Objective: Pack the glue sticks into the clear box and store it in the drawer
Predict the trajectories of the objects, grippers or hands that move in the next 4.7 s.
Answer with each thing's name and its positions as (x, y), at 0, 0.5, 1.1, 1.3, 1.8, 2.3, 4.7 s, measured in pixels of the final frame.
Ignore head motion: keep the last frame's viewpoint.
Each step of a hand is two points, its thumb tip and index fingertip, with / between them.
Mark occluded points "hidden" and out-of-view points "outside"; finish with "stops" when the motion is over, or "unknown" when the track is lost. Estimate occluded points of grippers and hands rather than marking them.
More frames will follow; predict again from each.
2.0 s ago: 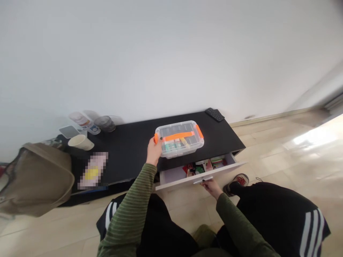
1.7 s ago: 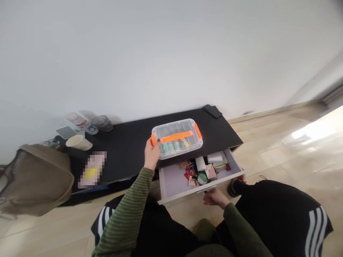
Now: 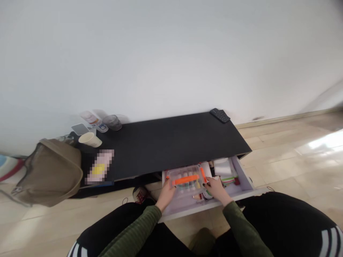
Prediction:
clear plastic box with orange latches: (185, 182) (177, 174) (177, 174) hidden hidden hidden (183, 184)
white drawer: (207, 196) (207, 189) (201, 172) (201, 166) (195, 167) stops
left hand: (174, 186)/(175, 178) (194, 213)/(193, 221) (188, 185)/(190, 182) (185, 180)/(185, 172) (188, 189)/(186, 190) (169, 167)/(168, 143) (239, 251)/(244, 252)

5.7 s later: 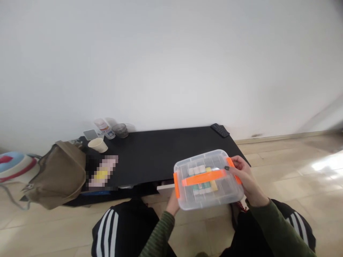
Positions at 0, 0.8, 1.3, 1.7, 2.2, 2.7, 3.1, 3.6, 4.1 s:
clear plastic box with orange latches: (208, 183) (186, 152) (186, 150) (185, 148) (176, 145) (176, 147) (176, 149) (184, 157) (173, 150)
clear lid with orange handle: (207, 178) (186, 150) (186, 148) (185, 147) (216, 129) (209, 141) stops
white drawer: (169, 188) (197, 180) stops
green and white glue stick: hidden (173, 159) (174, 156) (173, 155) (172, 145) stops
green and white glue stick: hidden (179, 154) (179, 152) (182, 151) (176, 148) (176, 148) (176, 148) (180, 153) (177, 144)
green and white glue stick: hidden (183, 155) (184, 153) (188, 151) (180, 147) (180, 147) (180, 147) (184, 151) (180, 140)
yellow glue stick: (213, 183) (188, 157) (189, 154) (193, 152) (175, 144) stops
white glue cap: hidden hidden hidden hidden (174, 143) (174, 143) (174, 143) (179, 148) (173, 141)
white glue cap: hidden hidden hidden hidden (177, 142) (177, 142) (177, 142) (177, 138) (176, 135)
left hand: (190, 187)/(192, 185) (166, 147)/(167, 154) unknown
right hand: (225, 168)/(230, 164) (203, 142)/(203, 148) (203, 139)/(200, 140) (200, 140)/(197, 136) (223, 130)/(229, 127) (222, 148)/(216, 147) (205, 139)/(201, 135) (180, 159)/(185, 152) (180, 152)/(182, 143)

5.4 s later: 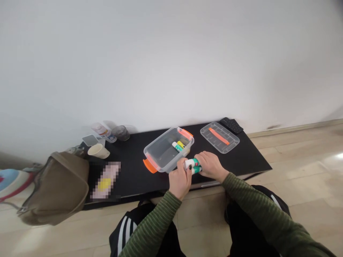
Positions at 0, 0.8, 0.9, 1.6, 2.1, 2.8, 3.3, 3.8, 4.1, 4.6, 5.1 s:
green and white glue stick: (177, 147) (177, 147) (177, 147) (177, 147) (177, 147) (171, 153) (192, 157) (198, 161) (212, 142) (208, 143) (204, 144)
green and white glue stick: (196, 170) (208, 148) (205, 148) (202, 148) (202, 148) (202, 148) (202, 148) (202, 148) (202, 148) (202, 148) (202, 151)
green and white glue stick: (193, 163) (211, 146) (208, 146) (205, 144) stops
yellow glue stick: (181, 144) (181, 144) (181, 144) (181, 144) (181, 144) (170, 148) (192, 149) (208, 145) (216, 142) hidden hidden
yellow glue cap: (179, 143) (179, 143) (179, 143) (179, 143) (179, 143) (163, 150) (186, 149) (188, 150) (198, 160) (199, 156) (198, 154)
white glue cap: (174, 144) (174, 144) (174, 144) (174, 144) (174, 144) (168, 153) (187, 155) (194, 160) hidden hidden hidden
white glue cap: (190, 171) (201, 155) hidden hidden hidden hidden hidden hidden (195, 143) stops
white glue cap: (187, 163) hidden hidden hidden hidden hidden hidden (198, 141) stops
left hand: (188, 167)/(186, 159) (200, 159)/(196, 157) (199, 159)/(197, 155) (197, 158)/(198, 147) (183, 165)/(180, 155) (177, 172)/(180, 159) (177, 160)/(178, 150) (187, 152)/(188, 153) (197, 160)/(194, 160) (198, 160)/(196, 155) (197, 157)/(194, 152)
right hand: (195, 164)/(195, 159) (208, 156)/(213, 149) (206, 156)/(211, 149) (205, 149)/(207, 145) (184, 142)/(180, 138) (177, 158)/(174, 152) (191, 161)/(189, 148) (201, 159)/(199, 153) (210, 148)/(214, 142) (204, 146)/(210, 142) (200, 147)/(206, 141)

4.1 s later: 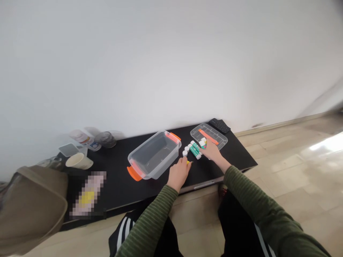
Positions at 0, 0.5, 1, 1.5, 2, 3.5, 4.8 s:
green and white glue stick: (203, 143) (198, 144) (195, 145) stops
white glue cap: hidden hidden hidden hidden (181, 158) (183, 158) (185, 152)
left hand: (188, 163)/(185, 163) (190, 162)/(188, 158) (188, 159)/(185, 154) (185, 161)/(182, 155) (182, 162)/(184, 187) (182, 158)/(181, 159) (185, 152)/(185, 153)
right hand: (200, 149)/(204, 144) (195, 148)/(200, 143) (191, 149)/(197, 142) (190, 151)/(191, 144) (196, 176)/(199, 178) (202, 156)/(204, 157) (201, 157)/(199, 153)

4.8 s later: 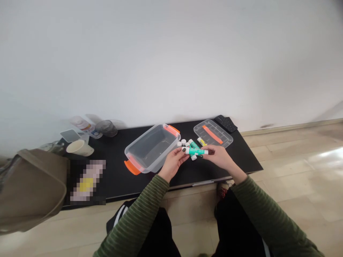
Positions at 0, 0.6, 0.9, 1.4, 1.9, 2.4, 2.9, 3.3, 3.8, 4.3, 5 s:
green and white glue stick: (198, 152) (199, 150) (204, 144) (201, 146) (195, 148) stops
yellow glue stick: (203, 142) (203, 142) (203, 142) (203, 142) (202, 144) (199, 145) (195, 151) (196, 150) (196, 153) (204, 145) (203, 146)
yellow glue cap: (187, 153) (187, 153) (187, 153) (187, 153) (186, 154) (184, 149) (184, 147) (186, 149) (188, 151) (200, 141) (201, 142)
white glue cap: (186, 150) (191, 144) (199, 139) (197, 141) (194, 142) stops
white glue cap: (180, 143) (180, 143) (180, 143) (180, 143) (180, 143) (180, 143) (180, 143) (180, 143) (180, 143) (179, 143) (177, 151)
left hand: (186, 149)/(186, 150) (188, 150)/(187, 145) (187, 156)/(191, 151) (187, 157)/(188, 153) (184, 157)/(186, 154) (183, 148)/(183, 148) (182, 147)/(182, 147) (184, 147)/(185, 148) (187, 150)/(187, 149) (181, 146)/(180, 140) (176, 152)/(180, 148)
right hand: (203, 156)/(201, 151) (201, 159)/(202, 158) (205, 150)/(207, 148) (201, 150)/(204, 149) (205, 148)/(205, 148) (202, 150)/(202, 148) (199, 154)/(196, 151) (200, 152)/(197, 147) (200, 158)/(196, 153) (207, 149)/(208, 148) (192, 151)/(192, 150)

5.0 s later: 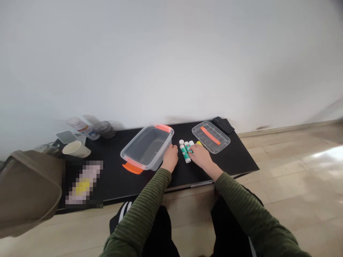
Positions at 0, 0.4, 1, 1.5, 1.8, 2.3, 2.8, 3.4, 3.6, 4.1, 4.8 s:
green and white glue stick: (188, 148) (188, 148) (188, 148) (188, 148) (188, 148) (188, 148) (188, 148) (188, 148) (189, 146) (187, 149) (184, 155)
white glue cap: (175, 151) (174, 156) (173, 148) (176, 148) (178, 148) (181, 149) (188, 147) (184, 146) (181, 147) (181, 147) hidden
white glue cap: (181, 142) (181, 142) (181, 142) (181, 142) (181, 142) (181, 142) (180, 146) (180, 150) (179, 152) (176, 149) (176, 146)
left hand: (174, 153)/(178, 149) (173, 158)/(175, 156) (174, 148)/(174, 148) (177, 146)/(177, 146) (179, 147)/(179, 147) (182, 147)/(183, 147) (182, 148)/(188, 140) (177, 151)/(180, 149) (177, 153)/(180, 150) (178, 151)/(178, 149) (176, 144)/(177, 144)
right hand: (190, 152)/(190, 151) (183, 158)/(186, 154) (191, 158)/(193, 156) (192, 160)/(191, 155) (192, 159)/(191, 155) (186, 160)/(187, 164) (190, 158)/(193, 160) (186, 156)/(190, 155) (191, 149)/(193, 148) (190, 151)/(192, 150) (191, 155)/(190, 151)

